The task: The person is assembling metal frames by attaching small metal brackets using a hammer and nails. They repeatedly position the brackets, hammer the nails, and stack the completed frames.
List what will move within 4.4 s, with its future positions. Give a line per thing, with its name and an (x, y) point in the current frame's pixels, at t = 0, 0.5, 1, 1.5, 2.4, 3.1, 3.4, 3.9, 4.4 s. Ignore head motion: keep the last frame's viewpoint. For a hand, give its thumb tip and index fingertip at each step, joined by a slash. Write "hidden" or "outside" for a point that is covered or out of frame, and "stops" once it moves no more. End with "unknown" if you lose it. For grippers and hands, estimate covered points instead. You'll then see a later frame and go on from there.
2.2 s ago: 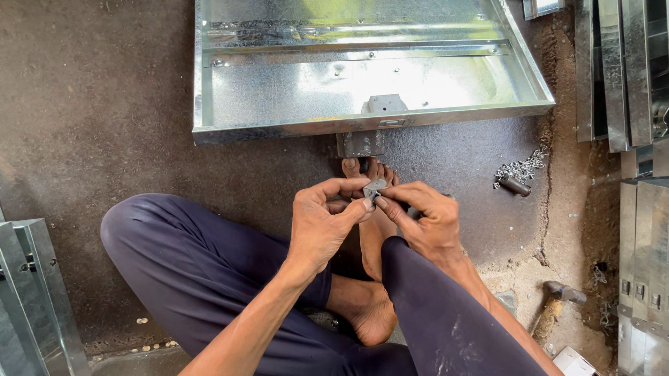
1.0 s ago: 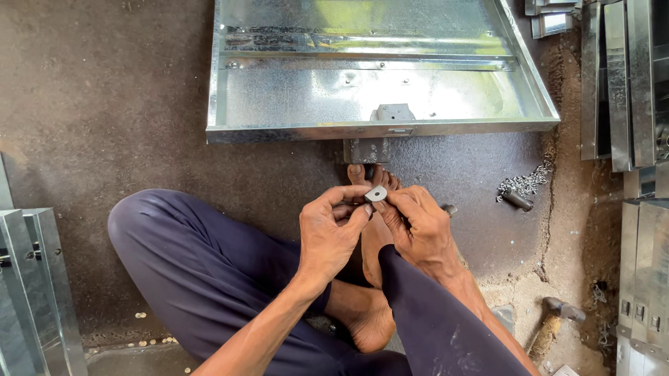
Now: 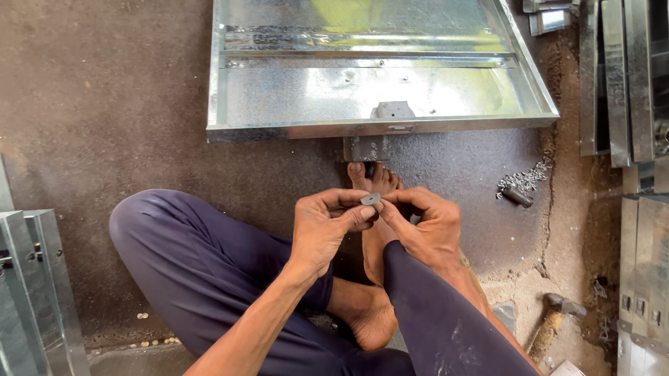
small metal bracket: (371, 201) (367, 188) (378, 190) (379, 174) (374, 148) (353, 146) (348, 150) (362, 145) (365, 143)
left hand: (367, 206)/(369, 195) (366, 192)/(364, 185) (369, 192)/(373, 182) (374, 175)/(379, 165) (350, 175)/(372, 158) (348, 139)/(343, 134) (342, 141)/(336, 138) (351, 141)/(358, 130) (353, 141)/(360, 126)
right hand: (383, 204)/(384, 196) (380, 201)/(378, 190) (382, 192)/(388, 176) (388, 176)/(389, 166) (435, 178)/(437, 169) (380, 157)/(386, 141) (369, 150)/(374, 139) (385, 153)/(380, 138) (379, 157)/(387, 135)

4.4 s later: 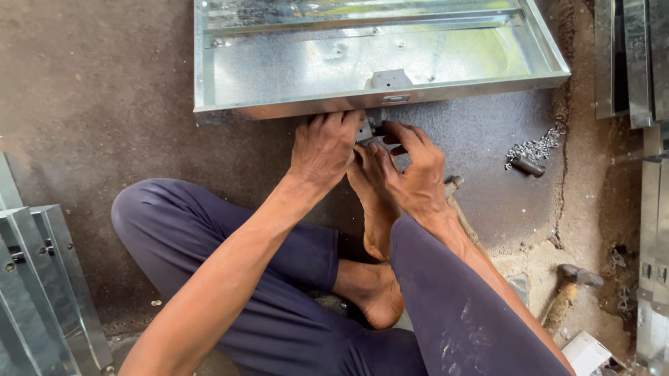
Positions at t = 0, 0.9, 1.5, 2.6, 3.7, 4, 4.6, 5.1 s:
galvanized metal tray: (368, 40) (368, 40) (368, 40) (311, 62) (304, 54) (308, 67) (307, 63) (306, 60)
wooden-handled ball-peen hammer: (465, 225) (465, 225) (465, 225) (465, 225) (458, 207) (418, 175) (411, 166) (524, 218)
left hand: (351, 129)/(358, 113) (355, 136)/(370, 108) (291, 150)/(301, 133) (218, 123)/(199, 101) (215, 131)/(198, 114) (215, 131)/(198, 113) (213, 127)/(193, 109) (216, 129)/(197, 113)
right hand: (379, 145)/(387, 121) (385, 141)/(388, 128) (507, 114)/(494, 111) (465, 127)/(471, 105) (459, 249)/(463, 224) (427, 206)/(429, 222) (428, 201)/(424, 211) (440, 212)/(444, 220)

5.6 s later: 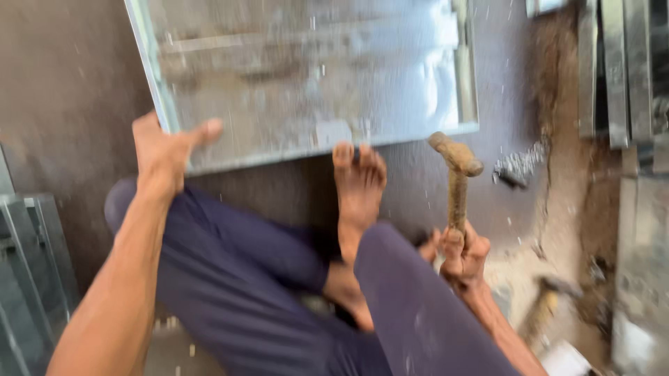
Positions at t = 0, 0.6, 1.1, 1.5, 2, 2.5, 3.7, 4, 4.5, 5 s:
galvanized metal tray: (305, 63) (315, 56) (340, 35) outside outside outside hidden hidden hidden hidden
wooden-handled ball-peen hammer: (457, 198) (489, 204) (482, 204) stops
galvanized metal tray: hidden hidden outside outside outside outside outside (331, 57) (371, 35) (345, 35)
curved metal handle: hidden hidden hidden hidden hidden hidden (326, 52) (326, 52) outside (349, 53)
small bent metal latch bracket: hidden hidden hidden hidden hidden hidden outside outside outside (500, 73)
left hand: (220, 136)/(204, 114) (226, 133)/(207, 117) (218, 134)/(222, 80) (486, 50)/(509, 37) (515, 165)/(512, 151) (512, 172)/(509, 163) outside outside (266, 16)/outside (350, 67)/(354, 50)
right hand: (450, 238)/(448, 225) (428, 224)/(430, 231) (428, 177)/(453, 148) (600, 270)/(619, 259) outside outside outside/(523, 36) (420, 141)/(412, 141) (525, 87)/(548, 56) (490, 91)/(509, 93)

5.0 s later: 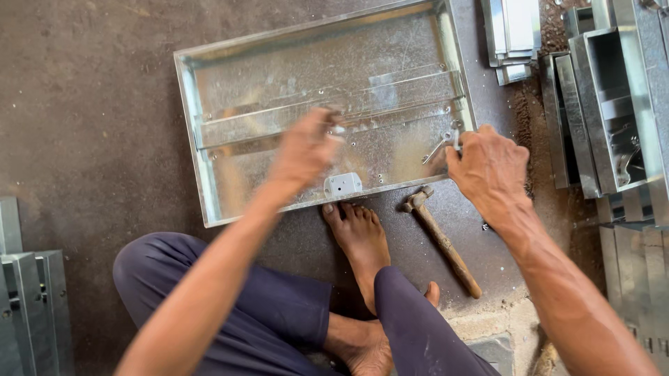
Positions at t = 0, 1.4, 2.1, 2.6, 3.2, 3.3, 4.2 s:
galvanized metal tray: (329, 110) (354, 140) stops
curved metal handle: (332, 127) (371, 104) (315, 244) (364, 233) (362, 233) (367, 237) (370, 233)
small bent metal latch bracket: (457, 139) (384, 92) hidden hidden hidden hidden (292, 277)
thin metal lid stay: (436, 149) (397, 65) (362, 42) (362, 42) hidden hidden hidden
left hand: (334, 133)/(337, 119) (384, 114)/(370, 123) (321, 249)/(321, 248) (361, 251)/(359, 235) (361, 254)/(362, 243) (363, 255)/(363, 241) (370, 250)/(369, 237)
right hand: (452, 151)/(468, 153) (481, 188)/(485, 182) (510, 207)/(514, 204) (494, 221)/(501, 218) (483, 202)/(486, 205) (459, 209)/(460, 210) (389, 221)/(389, 215)

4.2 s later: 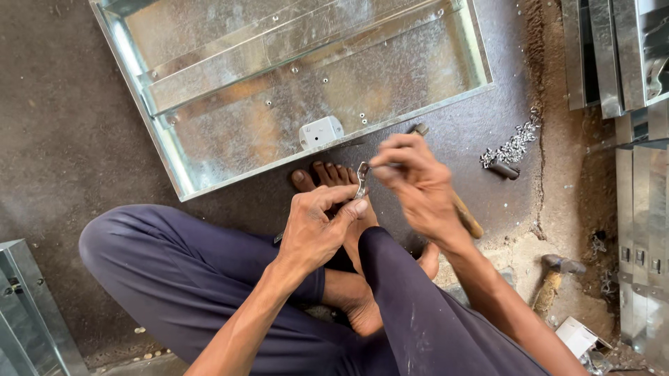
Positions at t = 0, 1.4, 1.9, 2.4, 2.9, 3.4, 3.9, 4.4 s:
wooden-handled ball-peen hammer: (452, 193) (452, 193) (452, 193) (452, 193) (452, 193) (445, 229) (363, 155) (532, 227)
galvanized metal tray: (295, 61) outside outside (318, 55) (311, 61) (281, 68) (285, 64) (285, 73)
curved metal handle: (362, 184) outside outside hidden hidden hidden hidden hidden
left hand: (363, 202)/(362, 187) outside outside (274, 120)/(286, 110) (288, 182)/(348, 144) (284, 178)/(341, 137) (285, 178)/(341, 145) (280, 184)/(343, 150)
right hand: (385, 168)/(384, 161) outside outside (398, 84)/(376, 79) (377, 154)/(362, 145) (454, 245)/(452, 245) (398, 197)/(398, 212) (435, 217)/(416, 207)

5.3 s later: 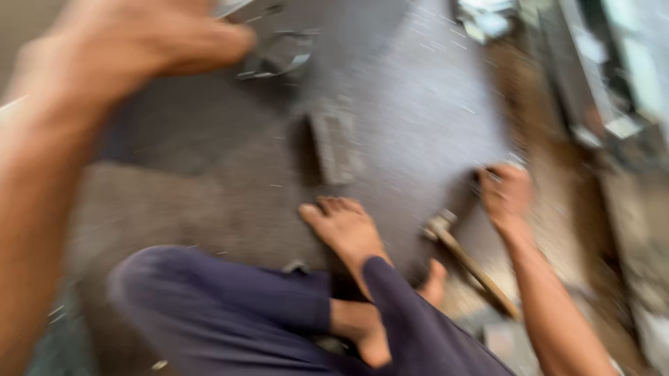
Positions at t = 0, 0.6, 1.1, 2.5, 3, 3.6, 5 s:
wooden-handled ball-peen hammer: (470, 266) (470, 266) (470, 266) (470, 266) (470, 266) (454, 262) (469, 271)
galvanized metal tray: (240, 68) (211, 39) (257, 27) (255, 18) (352, 107) (355, 118) (359, 111)
curved metal handle: (280, 65) (280, 65) (280, 65) (287, 37) hidden hidden hidden
left hand: (247, 48)/(239, 48) (235, 21)/(211, 5) (223, 33)/(205, 0) (220, 50)/(214, 16) (326, 208)/(345, 161) (335, 189)/(355, 160) (316, 191)/(356, 157)
right hand: (477, 167)/(480, 166) (474, 169)/(474, 168) (338, 107)/(342, 99) (260, 64)/(267, 55) (381, 177)/(366, 167) (454, 279)/(477, 267) (482, 298)/(492, 303)

